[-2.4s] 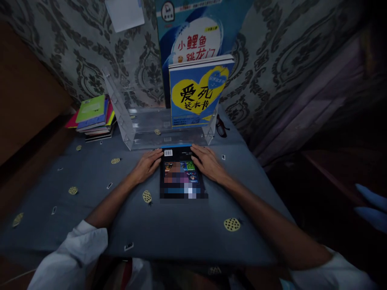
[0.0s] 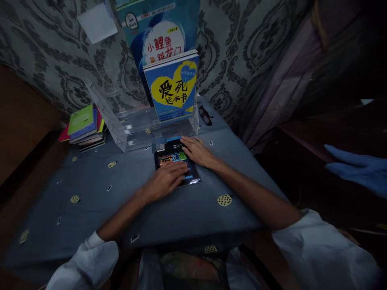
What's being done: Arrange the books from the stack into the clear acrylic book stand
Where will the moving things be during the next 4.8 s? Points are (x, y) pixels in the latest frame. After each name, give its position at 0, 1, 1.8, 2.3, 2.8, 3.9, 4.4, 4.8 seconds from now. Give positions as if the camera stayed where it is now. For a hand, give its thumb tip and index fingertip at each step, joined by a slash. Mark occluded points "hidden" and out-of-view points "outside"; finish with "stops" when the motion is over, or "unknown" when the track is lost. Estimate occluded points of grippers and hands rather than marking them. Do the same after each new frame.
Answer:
left hand: (183, 176)/(190, 171) (159, 158)/(157, 145) (159, 158)/(159, 148) (159, 158)/(160, 150) (159, 161)/(162, 154) (181, 151)/(189, 144) (183, 154)/(191, 149) (185, 162)/(194, 158)
right hand: (183, 148)/(178, 141) (172, 150)/(167, 145) (187, 155)/(178, 149) (193, 171)/(184, 162) (194, 179)/(184, 174) stops

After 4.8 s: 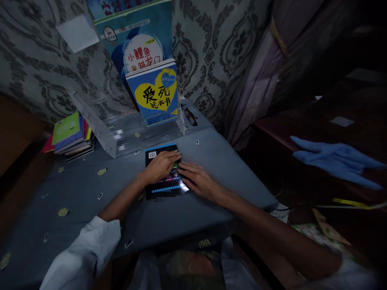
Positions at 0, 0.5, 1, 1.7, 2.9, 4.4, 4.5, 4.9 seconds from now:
blue book with Earth cover and black back: (165, 172) (165, 172) (165, 172) (165, 172) (165, 172) (175, 217) (171, 219) (164, 164)
left hand: (174, 163)/(183, 158) (175, 172)/(185, 167) (177, 183)/(189, 178) (172, 207)/(185, 195) (149, 211)/(156, 197) unknown
right hand: (182, 179)/(174, 172) (182, 180)/(178, 180) (186, 192)/(187, 185) (188, 194)/(179, 188) (147, 182)/(140, 174) (203, 225)/(185, 206) (202, 219)/(186, 204) (184, 171)/(180, 169)

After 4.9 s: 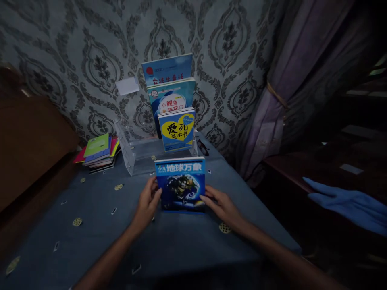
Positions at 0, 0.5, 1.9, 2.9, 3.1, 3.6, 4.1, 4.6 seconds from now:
blue book with Earth cover and black back: (181, 186) (181, 195) stops
left hand: (162, 188)/(161, 176) (165, 191)/(163, 179) (169, 188)/(172, 179) (185, 180)/(191, 173) (187, 186)/(194, 179) (199, 219)/(208, 212) (183, 235)/(190, 214) (169, 198)/(166, 185)
right hand: (198, 196)/(194, 194) (196, 192)/(192, 185) (194, 197)/(187, 190) (194, 197)/(187, 190) (196, 194)/(189, 189) (202, 187)/(195, 184) (192, 201)/(187, 197) (190, 200)/(186, 188)

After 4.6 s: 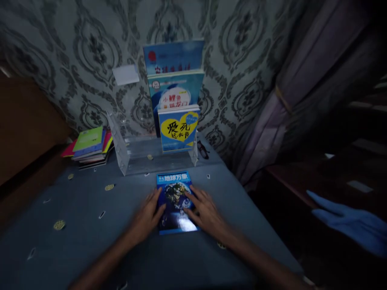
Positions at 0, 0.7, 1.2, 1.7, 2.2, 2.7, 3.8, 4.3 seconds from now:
blue book with Earth cover and black back: (177, 201) (182, 195) (181, 131) (182, 137) (181, 142) (179, 147) stops
left hand: (164, 203)/(161, 187) (168, 190)/(168, 179) (161, 137)/(163, 130) (163, 142)/(167, 135) (164, 145)/(165, 144) (163, 146)/(163, 145) (163, 145)/(162, 143) (164, 142)/(159, 136)
right hand: (185, 206)/(183, 192) (195, 192)/(191, 183) (198, 135)/(197, 129) (196, 141)/(195, 135) (196, 143)/(193, 139) (196, 142)/(191, 137) (195, 138)/(193, 132) (194, 128)/(194, 116)

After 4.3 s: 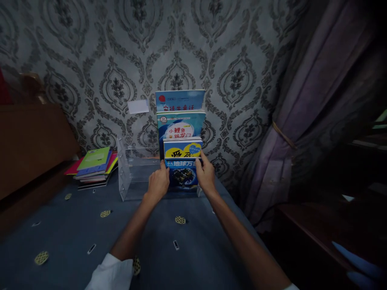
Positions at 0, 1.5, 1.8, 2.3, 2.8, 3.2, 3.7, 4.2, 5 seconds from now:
blue book with Earth cover and black back: (182, 175) (182, 175) (182, 175) (180, 182) (182, 183) (182, 174) (182, 175) (184, 177) (185, 177)
left hand: (167, 169)/(163, 162) (166, 170)/(162, 162) (166, 172)/(161, 162) (152, 190)/(149, 177) (163, 186)/(165, 185) (165, 175)/(166, 180) (165, 175)/(165, 181) (166, 179)/(166, 181) (146, 181)/(149, 179)
right hand: (196, 158)/(197, 147) (199, 160)/(200, 161) (200, 158)/(202, 157) (196, 159)/(195, 156) (192, 181)/(190, 183) (193, 185)/(193, 174) (194, 185)/(194, 175) (196, 187)/(195, 176) (193, 202)/(191, 193)

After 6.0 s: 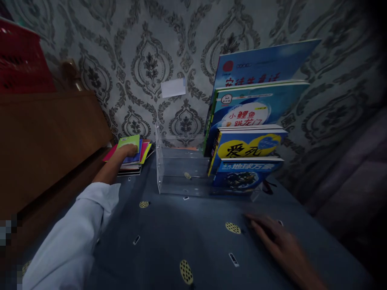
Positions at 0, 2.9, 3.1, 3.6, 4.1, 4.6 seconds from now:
lime green book: hidden (133, 225) (134, 235) (164, 249) (220, 264) (229, 268)
right hand: (251, 222)/(243, 219) (245, 227)/(238, 224) (248, 228)/(238, 224) (247, 232)/(235, 226) (244, 237)/(230, 229) (246, 234)/(234, 230)

